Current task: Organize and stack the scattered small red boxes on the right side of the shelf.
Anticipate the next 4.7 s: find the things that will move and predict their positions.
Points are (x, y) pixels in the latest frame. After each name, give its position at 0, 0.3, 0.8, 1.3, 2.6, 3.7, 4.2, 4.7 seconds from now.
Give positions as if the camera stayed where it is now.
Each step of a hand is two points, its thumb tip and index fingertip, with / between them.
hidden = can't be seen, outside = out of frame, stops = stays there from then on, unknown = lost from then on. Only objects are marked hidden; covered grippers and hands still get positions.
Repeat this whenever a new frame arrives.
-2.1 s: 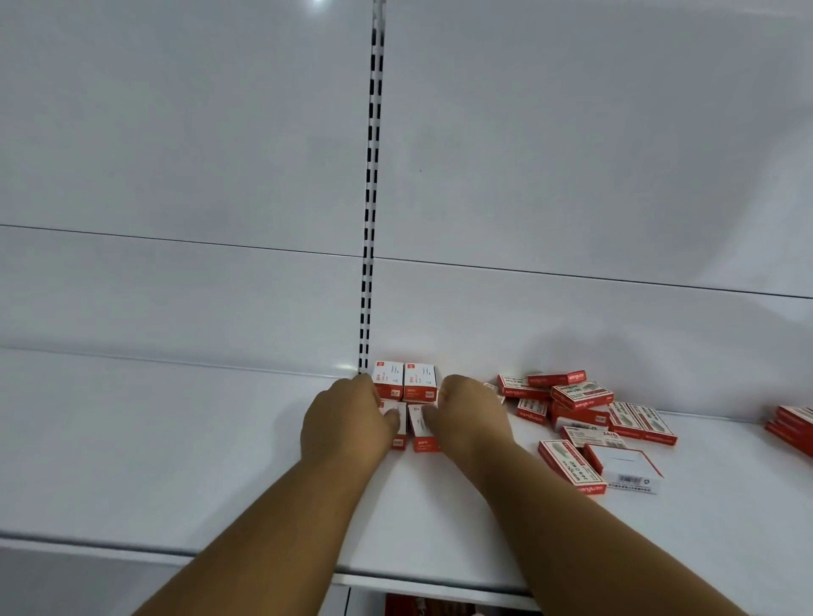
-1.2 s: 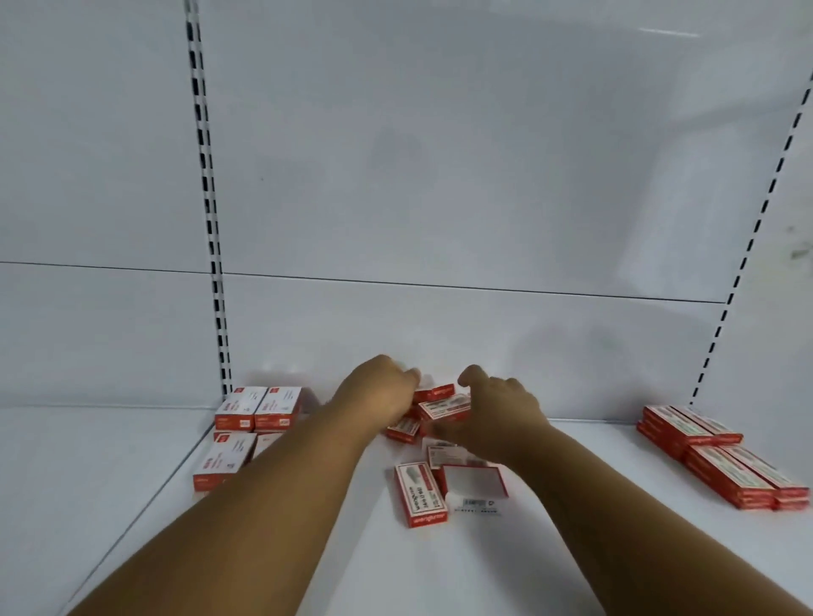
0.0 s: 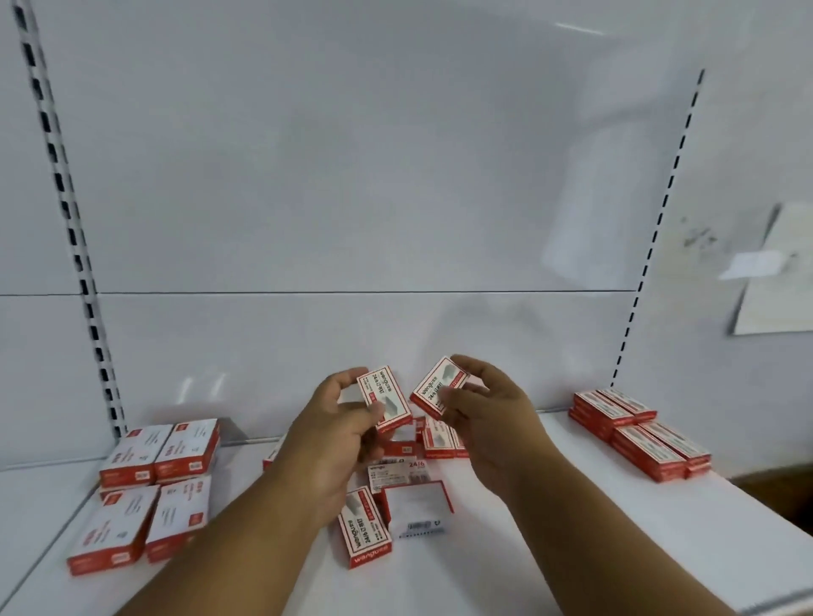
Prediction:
small red staple box: (384, 398) (485, 417) (654, 437) (661, 442) (652, 440) stops
small red staple box: (440, 386) (551, 414) (691, 433) (686, 438) stops
white box with red sides: (400, 438) (400, 438) (400, 438) (400, 438) (383, 430) (345, 371) (230, 391) (96, 507)
white box with red sides: hidden hidden (417, 414) (417, 414) hidden (416, 376) (316, 402) (154, 507)
left hand: (384, 407)/(376, 374) (488, 427)/(475, 389) (653, 441)/(644, 403) (658, 433)/(645, 421) (387, 447)/(381, 402) (367, 386)/(330, 369) (205, 397)/(207, 383) (99, 521)/(72, 519)
right hand: (440, 394)/(443, 367) (552, 414)/(563, 390) (680, 413)/(686, 407) (679, 412)/(684, 416) (397, 442)/(394, 409) (401, 401)/(415, 359) (320, 396)/(334, 407) (166, 485)/(191, 491)

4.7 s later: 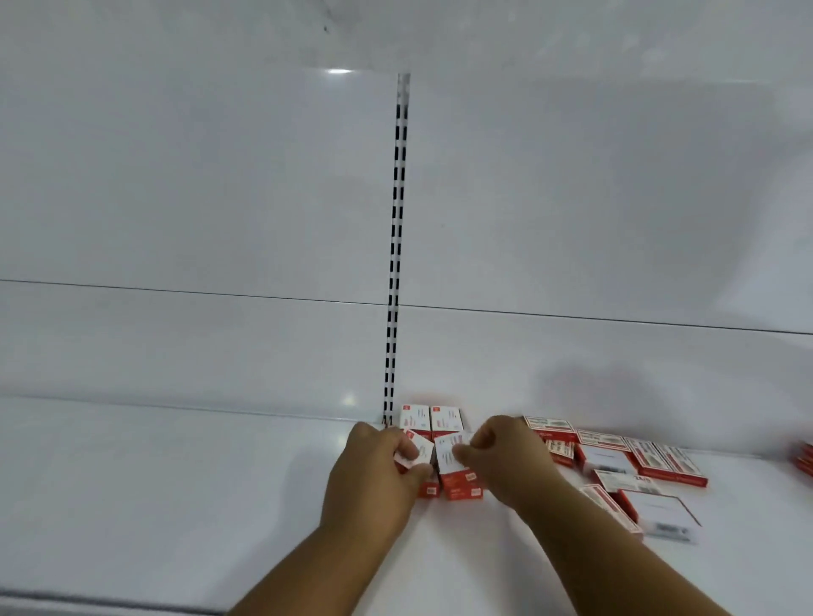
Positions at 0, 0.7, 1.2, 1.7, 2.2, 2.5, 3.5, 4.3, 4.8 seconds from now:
small red staple box: (612, 508) (596, 504) (584, 501) (579, 465) (548, 431) (536, 421) (650, 479) outside outside
small red staple box: (549, 428) (549, 428) (549, 428) (549, 428) (554, 433) (557, 429) (724, 486) outside outside
left hand: (430, 458)/(417, 453) (532, 460)/(528, 438) (569, 498)/(571, 456) (576, 474)/(573, 434) (543, 455)/(539, 415) (547, 445)/(532, 408) (634, 482)/(622, 480) outside outside
right hand: (456, 446)/(475, 454) (543, 478)/(556, 467) (586, 512)/(568, 467) (581, 483)/(579, 454) (564, 443)/(560, 433) (563, 446)/(558, 408) (736, 508)/(721, 481) outside outside

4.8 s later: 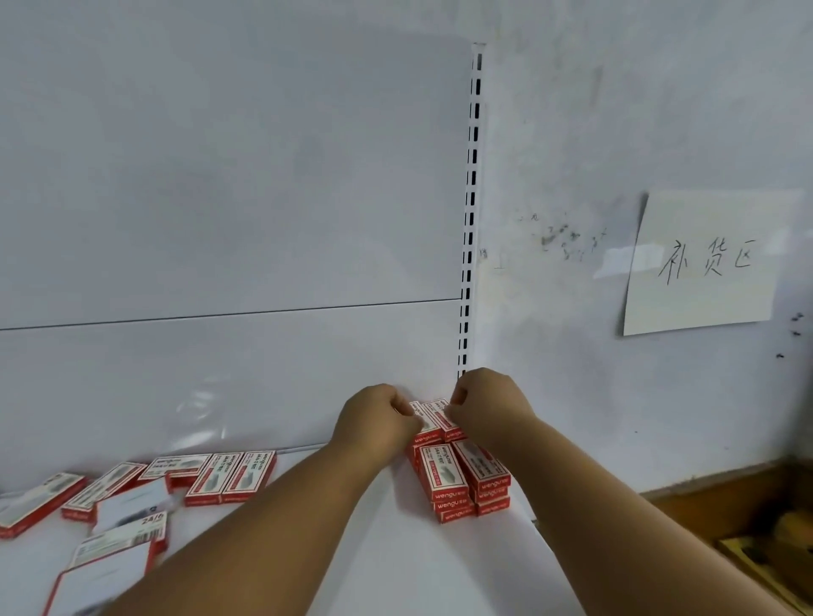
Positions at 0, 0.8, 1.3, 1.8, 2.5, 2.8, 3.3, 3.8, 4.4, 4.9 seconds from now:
white box with red sides: (132, 504) (124, 505) (120, 506) (70, 451) (74, 447) outside outside outside stops
white box with red sides: (99, 582) (99, 582) (102, 586) (146, 439) (153, 443) (90, 462) outside outside outside outside
small red staple box: (121, 539) (121, 539) (121, 539) (121, 539) (121, 539) (121, 539) (121, 539) (121, 539) (107, 547) (94, 555)
left hand: (419, 415)/(412, 419) (122, 516)/(130, 497) (101, 517)/(117, 492) (10, 459)/(43, 459) (44, 466)/(55, 449) outside outside outside outside outside/(8, 479)
right hand: (450, 404)/(454, 408) (187, 468)/(161, 470) outside/(79, 564) (146, 410)/(120, 437) (141, 450)/(136, 433) (72, 474)/(92, 431) outside outside outside (86, 532)/(94, 507)

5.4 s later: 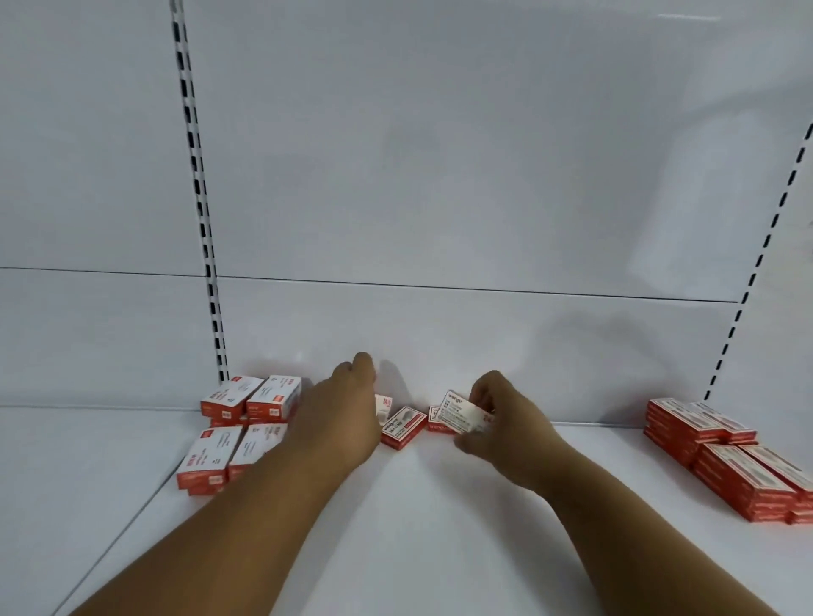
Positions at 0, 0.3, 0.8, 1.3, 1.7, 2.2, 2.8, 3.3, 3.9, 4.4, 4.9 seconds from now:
small red staple box: (380, 408) (422, 384) (428, 393) (480, 420) (615, 437) (744, 458) stops
small red staple box: (464, 414) (481, 390) (496, 411) (549, 461) (688, 460) (792, 459) stops
small red staple box: (403, 427) (403, 427) (403, 427) (403, 427) (403, 427) (403, 427) (403, 427) (407, 423) (411, 418) (406, 375) (417, 380)
small red staple box: (438, 420) (438, 420) (438, 420) (438, 420) (438, 420) (438, 420) (438, 420) (445, 420) (452, 419) (469, 386) (472, 379)
left hand: (365, 412)/(373, 378) (417, 399)/(411, 362) (428, 410)/(430, 396) (455, 418)/(474, 419) (600, 449)/(604, 438) (733, 453)/(733, 445) (734, 441)/(721, 440) (494, 427)/(487, 417) (406, 421)/(395, 401) (414, 388)/(406, 352) (419, 383)/(416, 359)
right hand: (455, 444)/(472, 410) (460, 395)/(473, 400) (468, 402)/(479, 407) (550, 466)/(535, 442) (687, 465)/(698, 431) (793, 435)/(810, 440) (763, 411)/(768, 420) (523, 403)/(528, 401) (445, 426)/(454, 404) (466, 393)/(461, 376) (468, 381)/(471, 373)

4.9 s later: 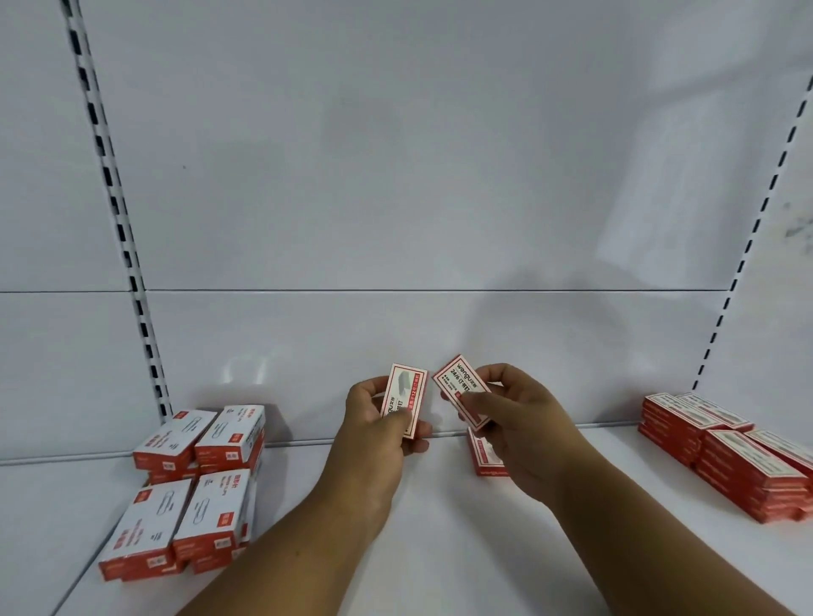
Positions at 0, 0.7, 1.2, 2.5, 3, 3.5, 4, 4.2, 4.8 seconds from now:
small red staple box: (404, 400) (681, 397) (686, 398) (679, 400) (679, 400) hidden hidden hidden hidden
small red staple box: (465, 392) (750, 383) (707, 396) (722, 403) (722, 403) (722, 403) hidden hidden hidden
small red staple box: (486, 453) (486, 453) (486, 453) (494, 451) (504, 424) (565, 408) (795, 442) (781, 445) (800, 450)
small red staple box: (520, 451) (520, 451) (520, 451) (518, 445) (524, 412) (616, 381) outside (801, 445) hidden
left hand: (406, 404)/(402, 377) (683, 402)/(669, 379) (682, 393)/(688, 396) (491, 442)/(452, 445) (490, 428)/(486, 403) (546, 405)/(535, 374) (751, 421)/(779, 421) (752, 426)/(764, 425) (787, 434)/(756, 420)
right hand: (462, 396)/(464, 387) (769, 385)/(785, 381) (721, 388)/(734, 396) (518, 445)/(531, 440) (527, 427)/(530, 411) (623, 384)/(633, 366) outside outside (789, 392)/(780, 394)

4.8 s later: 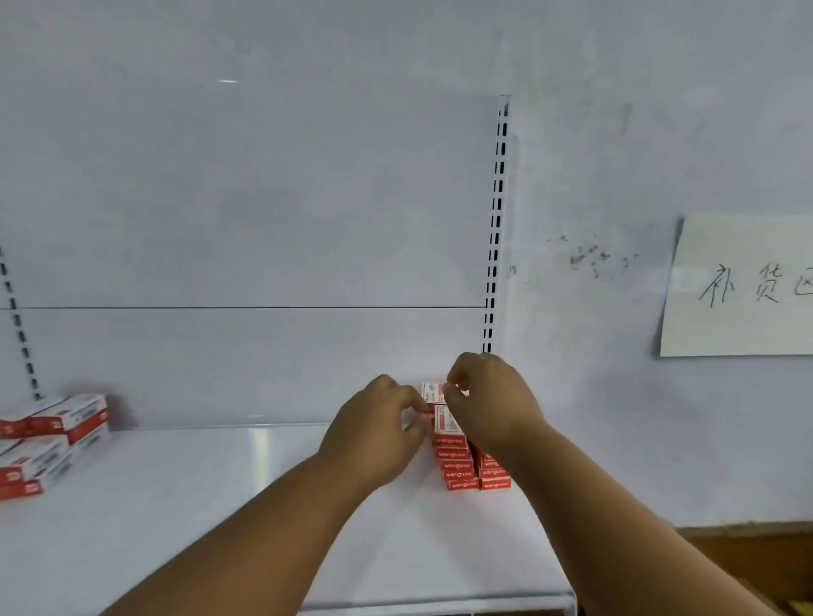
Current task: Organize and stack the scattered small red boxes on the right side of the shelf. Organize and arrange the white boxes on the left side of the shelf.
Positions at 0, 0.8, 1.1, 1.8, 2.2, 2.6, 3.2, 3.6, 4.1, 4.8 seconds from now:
white box with red sides: hidden hidden outside (9, 439) (16, 524) (11, 545) stops
white box with red sides: (30, 458) (38, 455) (40, 453) (99, 443) (107, 518) (111, 547) (119, 539) (123, 548) stops
white box with red sides: hidden hidden hidden hidden (5, 467) (5, 467) (5, 467) (5, 467) (15, 471) (41, 477)
left hand: (430, 410)/(429, 402) outside outside outside outside/(31, 489) outside/(27, 509) (5, 566)/(40, 513) outside/(24, 485) outside outside
right hand: (449, 380)/(450, 382) (35, 429)/(45, 415) outside/(18, 455) (56, 460)/(75, 426) (39, 545)/(69, 498) (48, 550)/(78, 516) (49, 561)/(80, 514) (34, 508)/(63, 489) outside/(35, 460) (28, 477)/(65, 457)

